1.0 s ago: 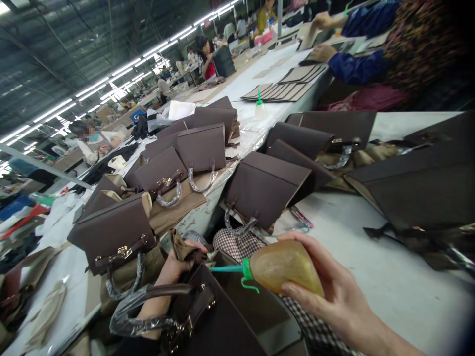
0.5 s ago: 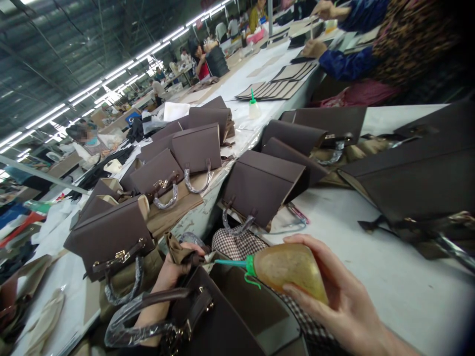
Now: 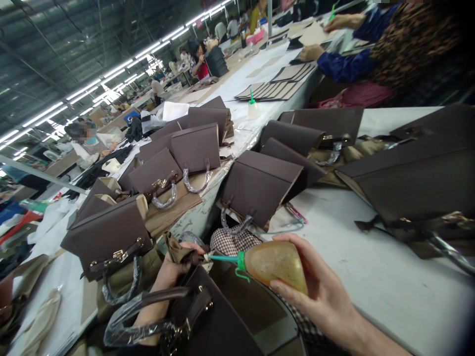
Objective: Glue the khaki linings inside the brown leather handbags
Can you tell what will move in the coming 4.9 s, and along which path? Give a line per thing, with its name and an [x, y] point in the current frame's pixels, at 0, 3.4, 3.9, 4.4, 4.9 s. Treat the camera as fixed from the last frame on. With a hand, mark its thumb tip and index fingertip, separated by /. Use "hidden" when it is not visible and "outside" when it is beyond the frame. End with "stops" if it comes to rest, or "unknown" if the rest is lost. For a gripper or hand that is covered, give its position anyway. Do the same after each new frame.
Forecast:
amber glue bottle with green nozzle: [272, 265] [322, 265] [300, 255] [294, 264] [299, 273]
brown leather handbag with khaki lining: [212, 312] hidden [229, 302] [228, 318] [228, 328]
right hand: [272, 277]/[277, 242] [318, 273]/[307, 248] [295, 263]/[293, 238] [290, 273]/[284, 249] [295, 281]/[291, 256]

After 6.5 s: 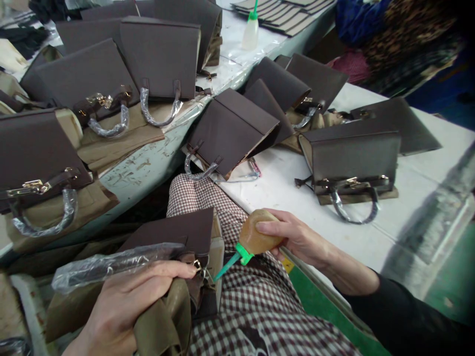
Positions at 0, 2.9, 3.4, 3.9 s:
amber glue bottle with green nozzle: [259, 232] hidden outside [452, 198]
brown leather handbag with khaki lining: [172, 262] hidden [368, 190] [380, 184]

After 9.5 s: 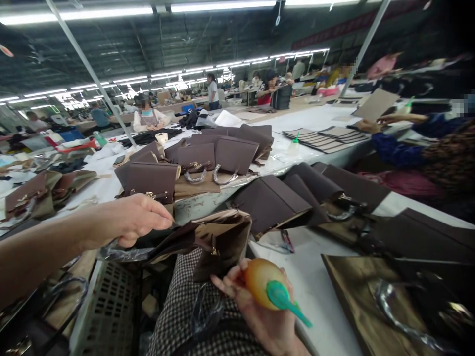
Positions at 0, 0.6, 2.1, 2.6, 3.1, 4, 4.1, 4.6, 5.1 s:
amber glue bottle with green nozzle: [267, 284] [254, 287] hidden hidden [309, 243] [267, 246] [266, 243] [265, 231] [270, 224]
brown leather handbag with khaki lining: [208, 242] [197, 244] hidden hidden [230, 240] [230, 241] [230, 239] [224, 239] [220, 228]
left hand: [173, 222]/[172, 228] [163, 212]/[161, 222] unknown
right hand: [283, 268]/[255, 266] [264, 269]/[238, 275] unknown

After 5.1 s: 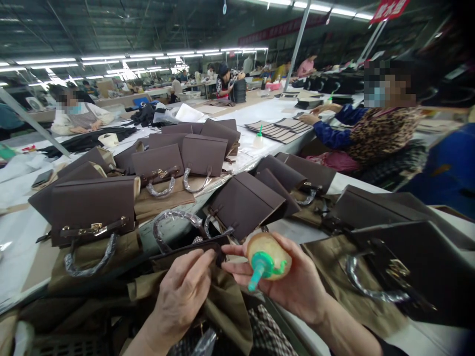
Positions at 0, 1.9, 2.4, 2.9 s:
amber glue bottle with green nozzle: [267, 257] [251, 257] [238, 278] [255, 291]
brown leather handbag with khaki lining: [204, 292] hidden [153, 340] hidden
right hand: [272, 233]/[243, 248] [256, 264]/[246, 232] [233, 296]/[241, 247] [244, 300]/[250, 255]

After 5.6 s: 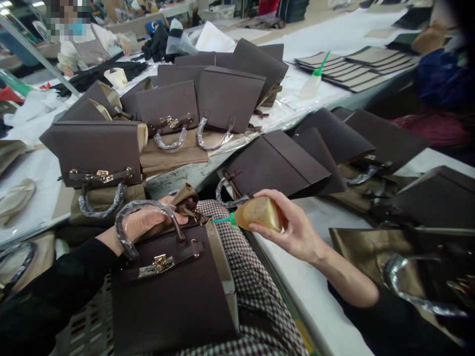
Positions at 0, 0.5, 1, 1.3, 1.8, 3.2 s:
amber glue bottle with green nozzle: [258, 216] [263, 238] [260, 235] [263, 255] [273, 257] [255, 246]
right hand: [250, 225]/[255, 199] [256, 249]/[256, 220] [252, 245]/[255, 218] [256, 266]/[256, 236] [268, 257]/[266, 240] [249, 251]/[250, 232]

